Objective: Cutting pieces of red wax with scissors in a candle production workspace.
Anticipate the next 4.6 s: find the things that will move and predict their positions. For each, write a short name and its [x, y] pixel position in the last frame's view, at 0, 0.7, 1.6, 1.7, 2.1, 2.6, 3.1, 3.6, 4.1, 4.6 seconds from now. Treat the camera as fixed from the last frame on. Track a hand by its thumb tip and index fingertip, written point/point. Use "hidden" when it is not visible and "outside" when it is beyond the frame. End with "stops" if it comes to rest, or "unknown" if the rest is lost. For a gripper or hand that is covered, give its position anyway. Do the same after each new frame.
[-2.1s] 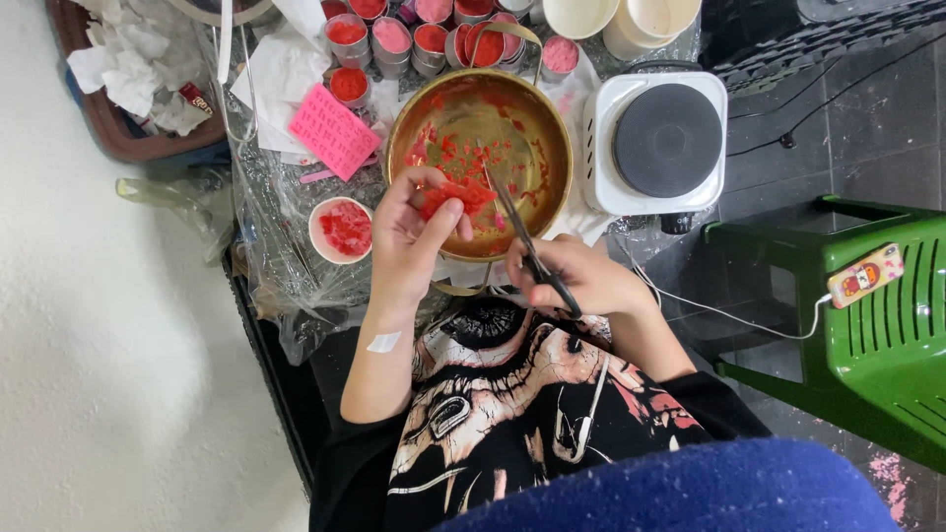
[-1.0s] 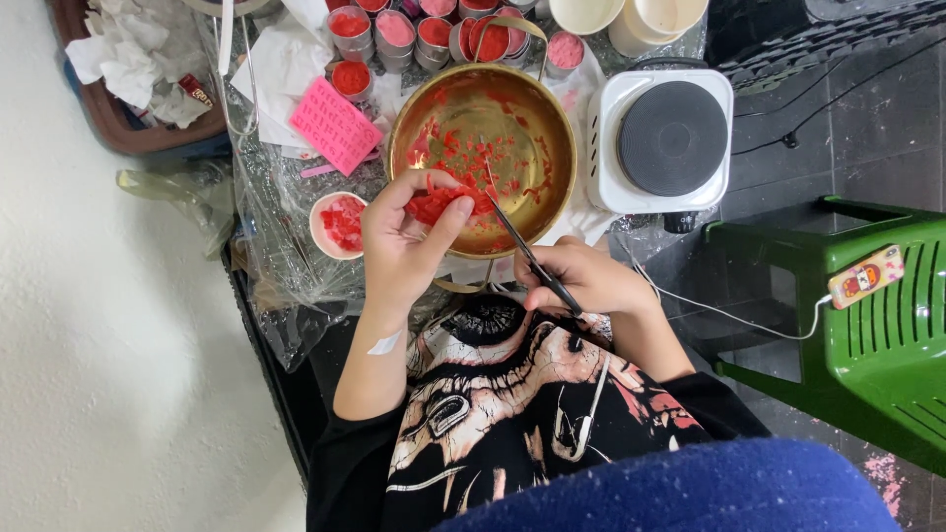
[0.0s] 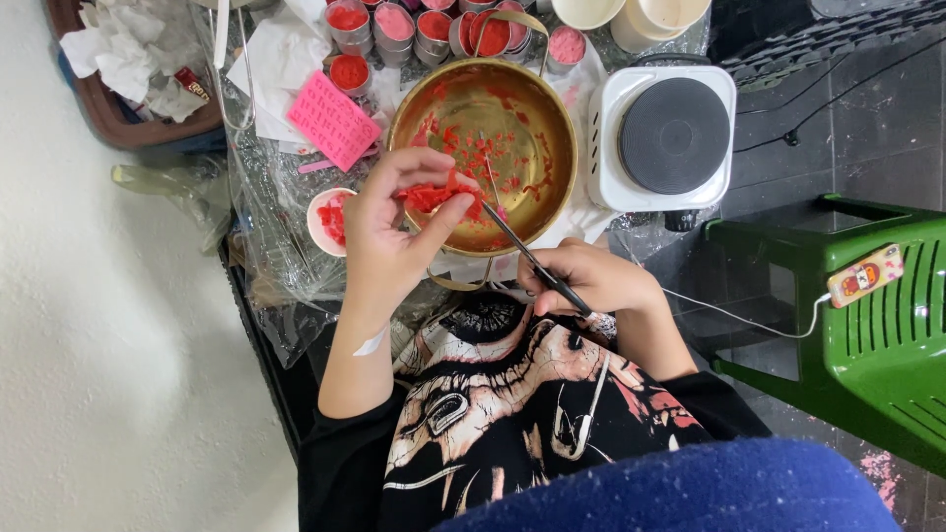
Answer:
black-handled scissors: [532, 259] [542, 265] [543, 256] [543, 253] [541, 245] [545, 257] [546, 257] [552, 235] [547, 190] [533, 196]
large red wax piece: [440, 197] [460, 185] [497, 185] [497, 179] [475, 172] [480, 205] [473, 213] [478, 175] [456, 139] [456, 139]
left hand: [464, 199]/[443, 159] [482, 206]/[468, 162] [495, 204]/[491, 166] [496, 193]/[497, 161] [473, 214]/[470, 166] [469, 248]/[492, 211] [459, 255]/[483, 223] [459, 235]/[475, 198] [465, 205]/[460, 186] [462, 196]/[460, 183]
right hand: [537, 309]/[545, 290] [554, 318]/[563, 296] [553, 295]/[564, 285] [552, 290]/[565, 282] [553, 287]/[563, 280] [564, 304]/[571, 283] [562, 303]/[579, 280] [570, 283]/[561, 273] [521, 225]/[516, 220] [500, 231]/[495, 209]

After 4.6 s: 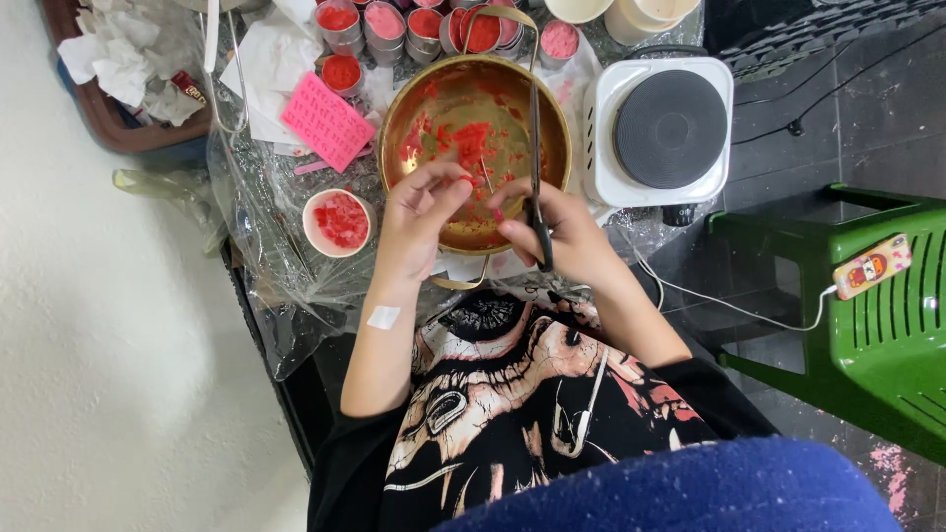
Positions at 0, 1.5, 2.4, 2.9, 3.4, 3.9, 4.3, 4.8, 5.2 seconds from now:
black-handled scissors: [535, 192] [506, 237] [541, 205] [548, 206] [554, 169] [561, 171] stops
large red wax piece: [469, 143] [469, 143] [469, 143] [442, 122] [495, 193] [500, 204] [490, 199] [479, 205] [463, 194]
left hand: [464, 192]/[461, 179] [475, 188]/[479, 178] [378, 191]/[381, 180] [436, 143]/[426, 131] [471, 208]/[473, 191] [478, 203]/[469, 191] [464, 195]/[456, 181] [457, 192]/[457, 181] [464, 196]/[444, 177]
right hand: [502, 228]/[497, 206] [492, 290]/[507, 265] [567, 205]/[529, 243] [556, 223]/[530, 244] [516, 194]/[513, 170] [518, 190]/[524, 195] [516, 187]/[527, 191] [509, 215]/[501, 175] [519, 194]/[524, 192]

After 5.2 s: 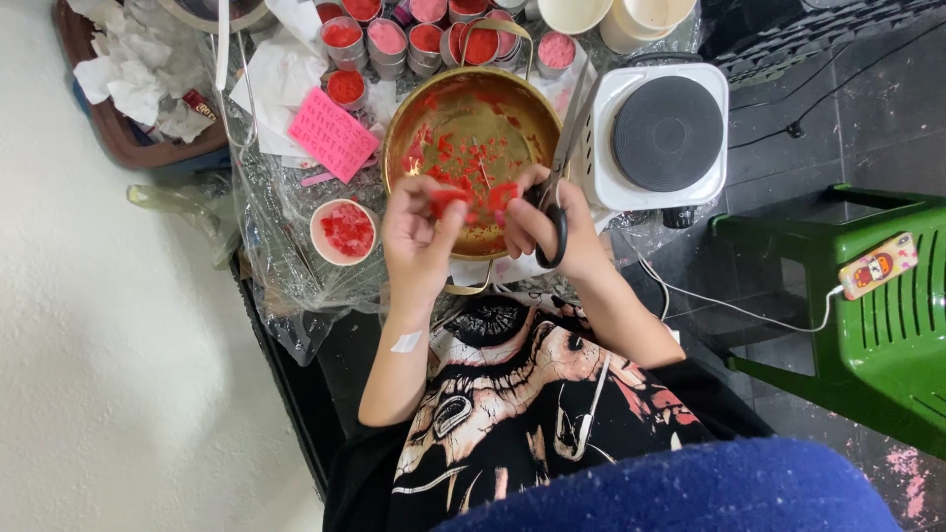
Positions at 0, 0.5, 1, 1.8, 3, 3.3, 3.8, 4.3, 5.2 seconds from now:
black-handled scissors: [554, 182] [558, 179] [537, 211] [509, 256] [521, 260] [534, 265] [543, 278] [541, 267] [535, 265]
small red wax piece: [503, 197] [510, 196] [472, 187] [472, 189] [480, 192] [479, 214] [470, 240] [475, 219] [478, 215]
left hand: [459, 205]/[440, 188] [462, 192]/[454, 158] [461, 201]/[457, 176] [468, 198]/[458, 185] [473, 202]/[474, 186] [469, 217]/[474, 205] [463, 237]/[480, 225] [464, 238]/[477, 201] [467, 218]/[462, 169]
right hand: [513, 202]/[517, 200] [523, 201]/[522, 196] [514, 249]/[509, 239] [495, 302]/[518, 291] [514, 312]/[529, 292] [560, 316]/[565, 312] [561, 329]/[575, 314] [557, 316]/[571, 307] [547, 318]/[558, 306]

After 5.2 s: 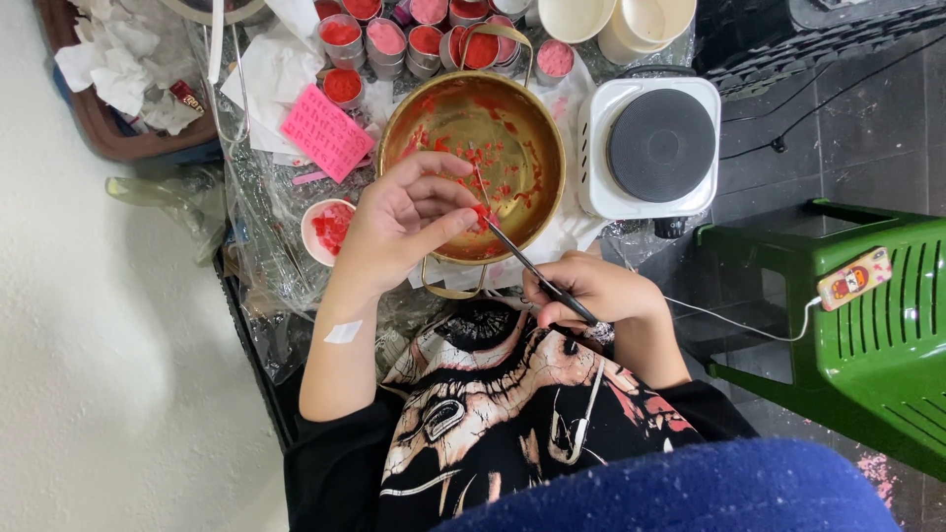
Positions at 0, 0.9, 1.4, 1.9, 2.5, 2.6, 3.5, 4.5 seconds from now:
black-handled scissors: [532, 267] [531, 261] [533, 261] [533, 261] [538, 262] [538, 262] [533, 265] [558, 225]
small red wax piece: [479, 216] [489, 207] [489, 205] [490, 205] [484, 206] [484, 206] [489, 213] [340, 235]
left hand: [468, 219]/[464, 170] [492, 221]/[477, 195] [484, 218]/[478, 195] [481, 215]/[478, 195] [479, 215]/[449, 154] [477, 215]/[453, 155] [478, 217]/[478, 185] [348, 240]/[340, 223]
right hand: [544, 320]/[554, 309] [526, 310]/[544, 293] [533, 314]/[543, 294] [533, 313]/[545, 292] [539, 313]/[552, 294] [537, 314]/[549, 295] [533, 316]/[546, 296] [534, 255]/[544, 252]

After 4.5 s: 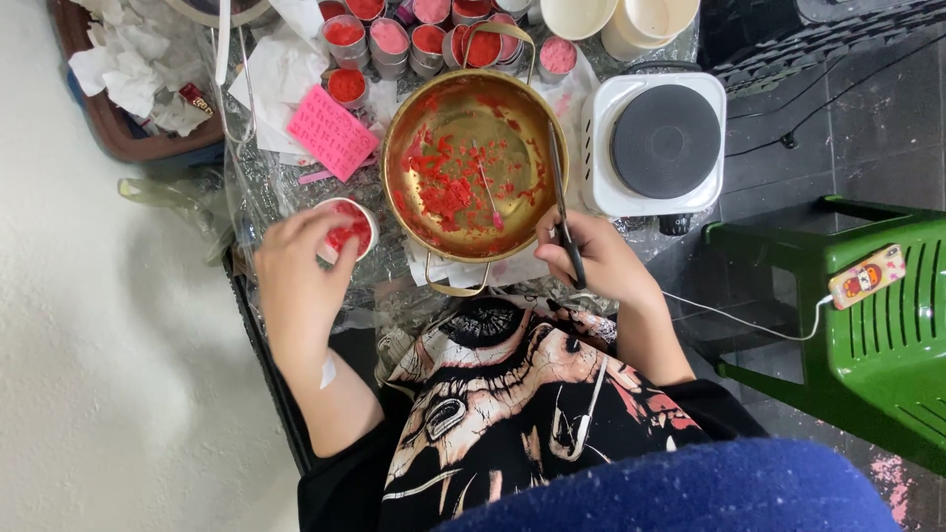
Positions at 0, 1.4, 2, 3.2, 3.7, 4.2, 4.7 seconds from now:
black-handled scissors: [563, 222] [544, 191] [550, 196] [538, 273] [543, 280] [546, 280] [551, 280]
large red wax piece: hidden [492, 209] [489, 198] [459, 208] [467, 208] [465, 202] [473, 218]
left hand: [354, 238]/[346, 221] [479, 195]/[483, 182] [482, 205]/[481, 186] [468, 209]/[461, 206] [491, 220]/[486, 220] [497, 225]/[484, 224] [500, 239]/[473, 238]
right hand: [539, 252]/[549, 249] [506, 213]/[507, 208] [508, 216]/[509, 210] [539, 321]/[545, 305] [549, 328]/[552, 311] [554, 319]/[559, 311] [568, 321]/[570, 308]

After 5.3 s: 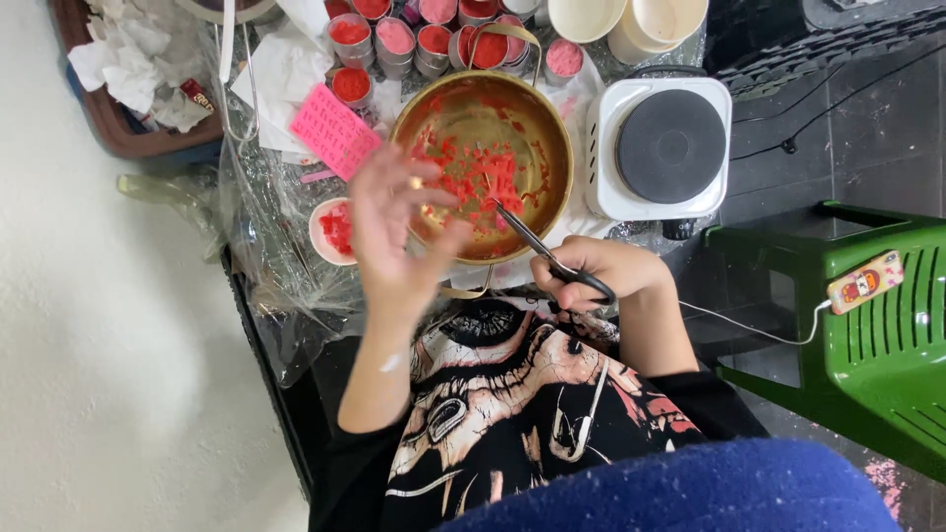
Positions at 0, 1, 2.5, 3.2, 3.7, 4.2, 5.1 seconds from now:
black-handled scissors: [550, 257] [546, 265] [543, 266] [538, 262] [531, 256] [516, 255] [521, 258]
tiny red wax piece: hidden [476, 222] [485, 217] [472, 210] [466, 197] [466, 194] [477, 201]
left hand: [466, 226]/[407, 147] [478, 235]/[484, 206] [481, 225]/[477, 204] [466, 219]/[467, 198] [461, 207]/[460, 191] [458, 203]/[457, 181] [471, 209]/[467, 194]
right hand: [571, 302]/[573, 292] [563, 308]/[577, 298] [555, 314]/[566, 296] [542, 313]/[558, 291] [534, 301]/[551, 290] [504, 301]/[518, 278] [508, 301]/[523, 285]

